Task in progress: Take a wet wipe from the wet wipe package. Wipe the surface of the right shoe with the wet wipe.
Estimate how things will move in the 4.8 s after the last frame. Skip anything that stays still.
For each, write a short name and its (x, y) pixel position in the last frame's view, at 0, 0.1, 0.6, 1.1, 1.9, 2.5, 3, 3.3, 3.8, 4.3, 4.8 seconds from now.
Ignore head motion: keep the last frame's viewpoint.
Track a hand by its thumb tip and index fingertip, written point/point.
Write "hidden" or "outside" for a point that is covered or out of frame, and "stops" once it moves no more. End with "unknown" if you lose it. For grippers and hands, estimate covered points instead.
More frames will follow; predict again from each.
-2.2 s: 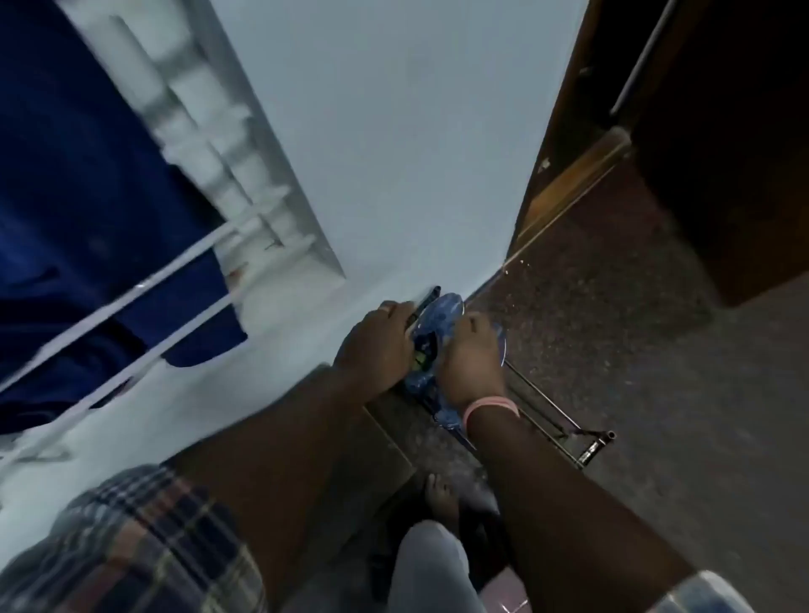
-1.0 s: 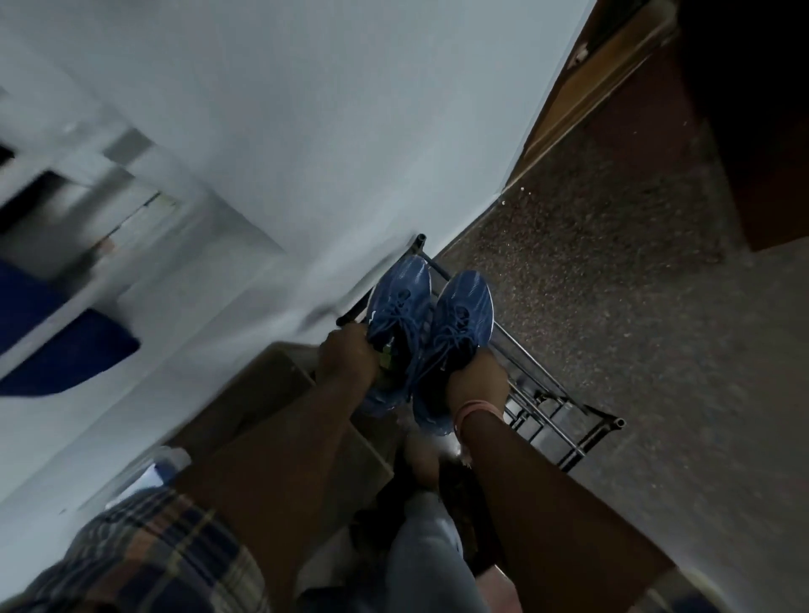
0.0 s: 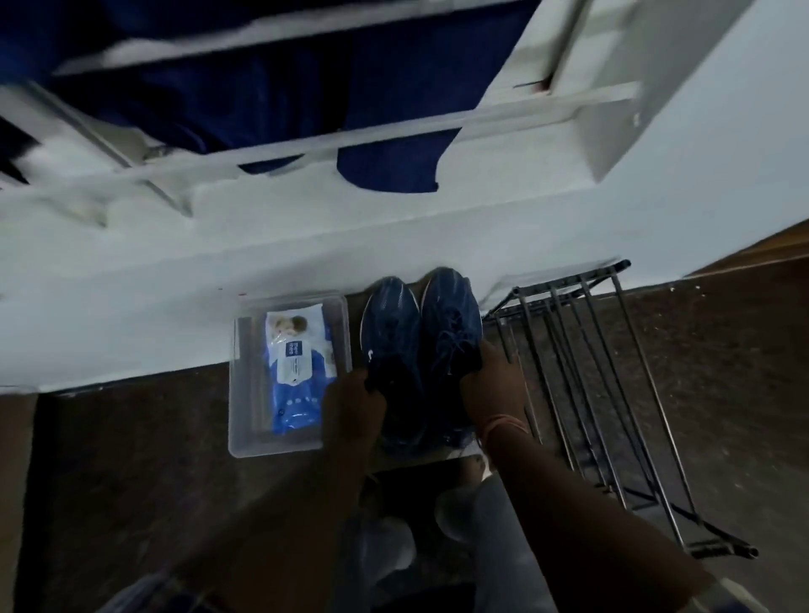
blue sneaker (left foot): (392, 354) (385, 356) (390, 370) (384, 385) stops
blue sneaker (right foot): (449, 348) (442, 348) (441, 358) (440, 377) (440, 377) (440, 377) (440, 377) (440, 377) (440, 377) (450, 377) (462, 404)
white wet wipe: hidden hidden hidden hidden hidden hidden hidden (291, 398) (468, 406) (495, 391) (493, 428)
left hand: (369, 394)/(367, 379) (371, 387)/(367, 382) (375, 364)/(366, 364) (314, 409)/(321, 399) (282, 363)/(283, 365) (272, 362)/(268, 372) (267, 365)/(269, 379) (280, 378)/(285, 380) (347, 420)/(356, 401) (479, 439)/(454, 406) (473, 468)/(452, 445)
right hand: (476, 379)/(468, 353) (466, 380)/(460, 346) (455, 369)/(457, 356) (377, 389)/(382, 369) (298, 369)/(306, 368) (299, 372)/(295, 370) (292, 367)/(293, 360) (306, 392)/(298, 402) (471, 405)/(471, 403) (490, 399)/(484, 389) (498, 433)/(489, 432)

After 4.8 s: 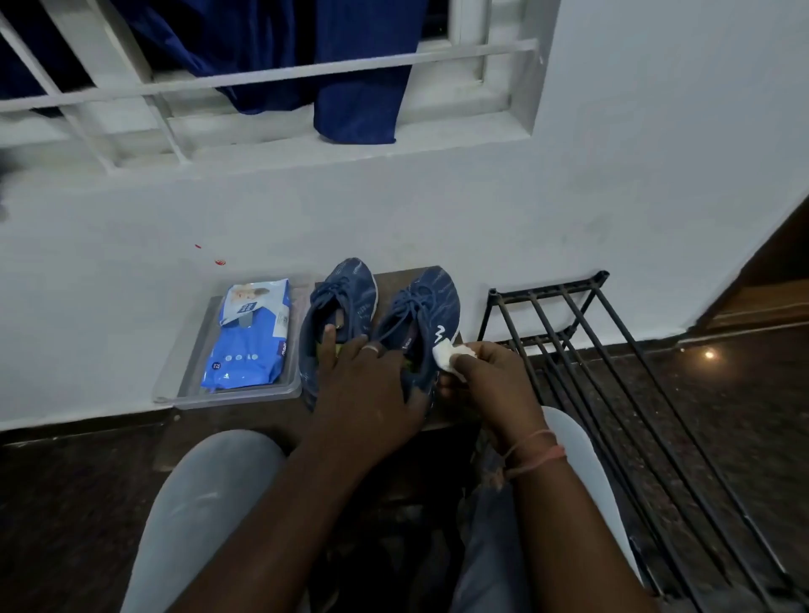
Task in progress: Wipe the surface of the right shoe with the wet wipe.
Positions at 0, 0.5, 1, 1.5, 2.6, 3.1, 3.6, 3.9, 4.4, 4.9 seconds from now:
white wet wipe: (450, 355) (419, 392) (435, 376) (407, 388) (415, 399) (421, 401) (410, 403) (434, 393) (438, 375) (424, 396)
left hand: (421, 381)/(401, 370) (393, 366)/(413, 339) (394, 357)/(412, 350) (379, 358)/(400, 342) (381, 373)/(382, 364) (386, 370)/(384, 359) (386, 369)/(384, 356) (415, 372)/(396, 361) (409, 363)/(420, 355) (397, 360)/(420, 348)
right hand: (457, 363)/(446, 361) (406, 387)/(410, 385) (423, 373)/(426, 372) (398, 384)/(399, 378) (409, 398)/(408, 400) (413, 396)/(410, 402) (405, 395)/(405, 407) (422, 384)/(417, 388) (436, 369)/(432, 368) (420, 384)/(425, 391)

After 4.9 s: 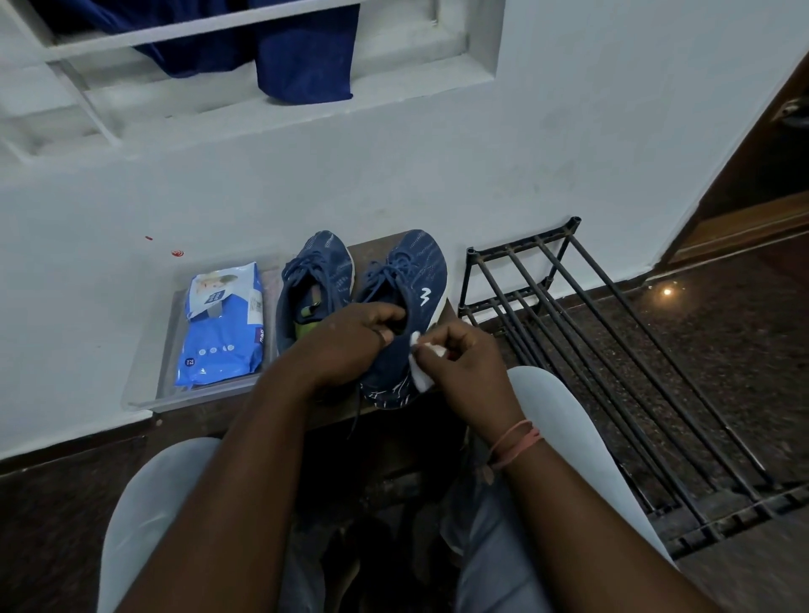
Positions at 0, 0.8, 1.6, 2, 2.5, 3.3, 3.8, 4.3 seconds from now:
white wet wipe: (422, 360) (437, 324) (434, 312) (433, 322) (429, 310) (433, 314) (428, 342) (438, 328)
left hand: (389, 328)/(411, 312) (387, 332)/(414, 328) (412, 332)/(420, 333) (403, 300)/(407, 306) (395, 300)/(412, 301) (399, 304)/(419, 307) (389, 303)/(405, 304) (387, 305)/(403, 306)
right hand: (416, 349)/(422, 355) (425, 319)/(420, 312) (431, 307)/(427, 302) (429, 310)/(427, 310) (416, 305)/(413, 303) (418, 307)/(415, 303) (416, 328)/(413, 324) (425, 318)/(422, 315)

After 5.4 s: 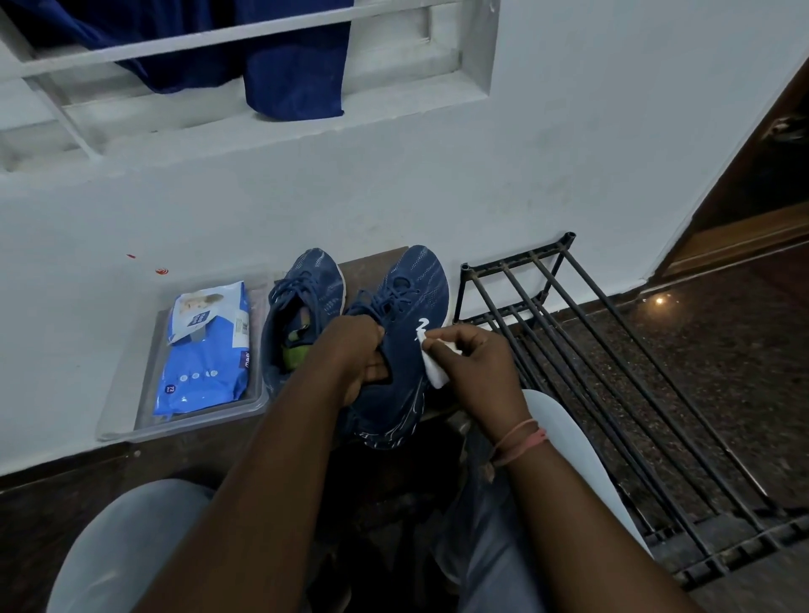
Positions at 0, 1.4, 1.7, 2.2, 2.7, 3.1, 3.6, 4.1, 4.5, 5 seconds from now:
blue sneaker (right foot): (398, 344) (397, 344) (397, 344) (397, 343) (399, 346) (406, 348) (407, 348) (400, 348) (397, 353) (390, 366)
white wet wipe: (434, 363) (416, 421) (417, 397) (417, 397) (446, 341) (451, 336) (456, 330) (442, 342) (431, 340) (405, 353)
left hand: (379, 335)/(397, 338) (373, 334)/(388, 338) (371, 334)/(389, 337) (370, 333)/(387, 338) (380, 324)/(397, 332) (445, 346)/(409, 328) (420, 351)/(405, 333) (409, 350)/(407, 337) (413, 357)/(405, 339) (382, 324)/(401, 344)
right hand: (428, 341)/(425, 341) (401, 396)/(406, 400) (406, 371)/(411, 376) (405, 379)/(414, 388) (449, 331)/(441, 318) (445, 338)/(446, 322) (447, 328)/(443, 321) (432, 343)/(428, 335) (425, 339)/(420, 332) (401, 352)/(398, 346)

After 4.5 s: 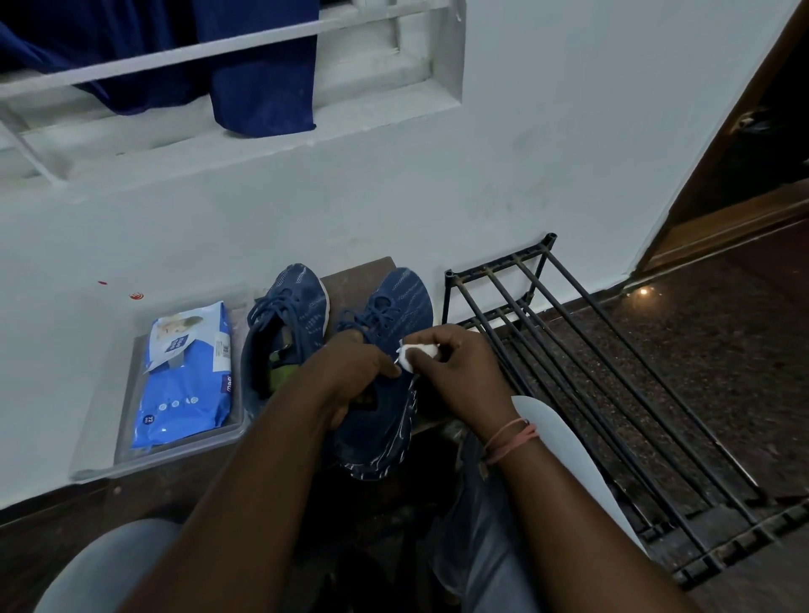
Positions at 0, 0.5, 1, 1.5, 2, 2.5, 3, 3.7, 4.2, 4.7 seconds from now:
blue sneaker (right foot): (383, 369) (376, 384) (380, 386) (383, 387) (383, 388) (385, 388) (395, 389) (388, 389) (386, 392) (388, 395)
white wet wipe: (416, 354) (390, 370) (394, 359) (406, 352) (414, 351) (402, 372) (449, 342) (424, 337) (400, 346) (407, 351)
left hand: (399, 373)/(390, 354) (366, 341)/(387, 359) (368, 346)/(389, 364) (372, 348)/(391, 365) (372, 347)/(393, 363) (375, 347)/(387, 361) (379, 285)/(365, 320) (384, 334)/(367, 336) (372, 334)/(370, 348) (376, 338)/(369, 345)
right hand: (411, 354)/(405, 347) (386, 369)/(383, 363) (389, 359)/(384, 356) (396, 352)/(395, 350) (404, 350)/(404, 348) (400, 372)/(400, 374) (442, 338)/(441, 340) (421, 337)/(416, 329) (392, 345)/(391, 345) (398, 349)/(398, 356)

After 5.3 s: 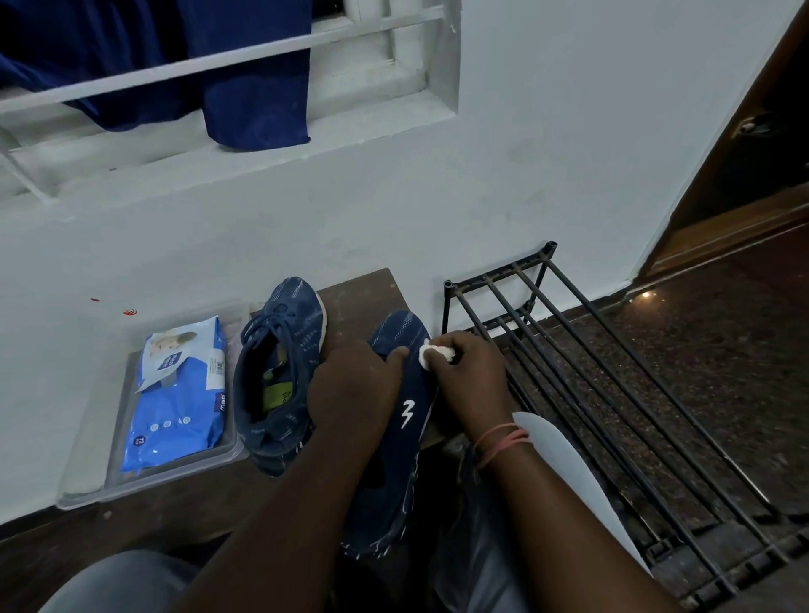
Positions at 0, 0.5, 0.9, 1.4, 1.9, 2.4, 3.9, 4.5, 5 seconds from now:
white wet wipe: (435, 354) (411, 365) (415, 367) (405, 375) (419, 348) (425, 343) (422, 341) (428, 349) (410, 359)
left hand: (404, 340)/(360, 357) (392, 347)/(358, 367) (388, 348)/(352, 361) (387, 350)/(358, 366) (387, 351)/(358, 370) (381, 348)/(360, 372) stops
right hand: (428, 350)/(427, 348) (406, 358)/(403, 368) (414, 360)/(413, 368) (399, 374)/(397, 389) (411, 347)/(411, 351) (428, 342)/(423, 341) (431, 344)/(420, 342) (436, 348)/(423, 345) (410, 358)/(405, 366)

